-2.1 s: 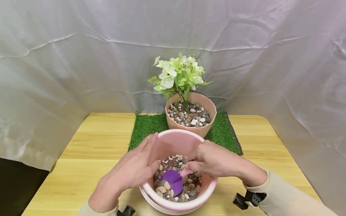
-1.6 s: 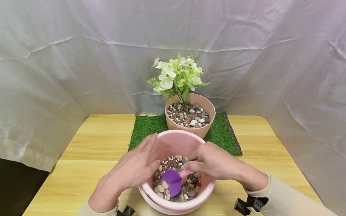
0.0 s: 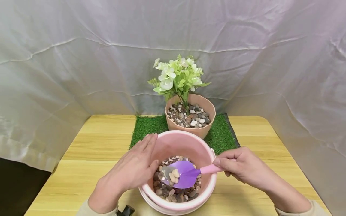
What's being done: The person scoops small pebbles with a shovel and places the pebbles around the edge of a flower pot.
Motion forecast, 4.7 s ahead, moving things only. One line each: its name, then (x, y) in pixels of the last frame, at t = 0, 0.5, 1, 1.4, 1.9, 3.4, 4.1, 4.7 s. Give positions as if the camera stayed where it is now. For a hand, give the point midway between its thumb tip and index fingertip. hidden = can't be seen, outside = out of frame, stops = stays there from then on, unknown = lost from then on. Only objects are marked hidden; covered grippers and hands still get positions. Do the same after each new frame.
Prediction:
purple shovel with pink handle: (192, 173) (198, 163) (206, 152) (223, 120) (221, 113) (227, 104) (220, 104) (194, 154)
scoop of beige and gray pebbles: (171, 175) (177, 162) (184, 149) (203, 117) (204, 112) hidden hidden hidden
right hand: (216, 165) (221, 158) (232, 149) (247, 121) (240, 111) (244, 99) (239, 103) (206, 151)

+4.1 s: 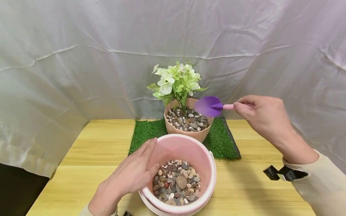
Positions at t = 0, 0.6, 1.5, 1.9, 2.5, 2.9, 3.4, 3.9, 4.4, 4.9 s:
purple shovel with pink handle: (217, 107) (193, 156) (188, 164) (183, 167) (173, 168) (171, 172) (175, 164) (174, 179) (175, 183) (176, 183)
right hand: (235, 106) (205, 153) (196, 162) (191, 162) (183, 164) (181, 170) (187, 163) (183, 176) (182, 177) (188, 172)

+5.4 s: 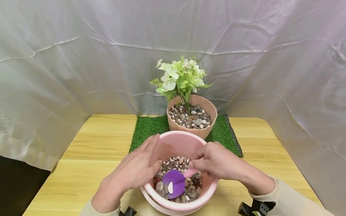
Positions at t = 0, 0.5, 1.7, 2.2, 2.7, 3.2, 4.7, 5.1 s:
purple shovel with pink handle: (180, 179) (182, 180) (185, 177) (187, 176) (194, 169) (205, 150) (226, 105) (220, 105)
scoop of white and gray pebbles: (165, 188) (165, 189) (165, 187) (166, 186) (172, 177) (181, 153) (210, 106) (205, 107)
right hand: (192, 168) (198, 171) (202, 166) (205, 164) (215, 158) (230, 142) (244, 102) (237, 103)

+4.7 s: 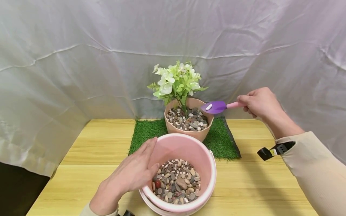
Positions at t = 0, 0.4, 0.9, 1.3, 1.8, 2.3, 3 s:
purple shovel with pink handle: (222, 107) (216, 107) (211, 104) (213, 106) (212, 120) (231, 134) hidden
right hand: (239, 103) (232, 104) (228, 98) (231, 102) (239, 118) (254, 143) unknown

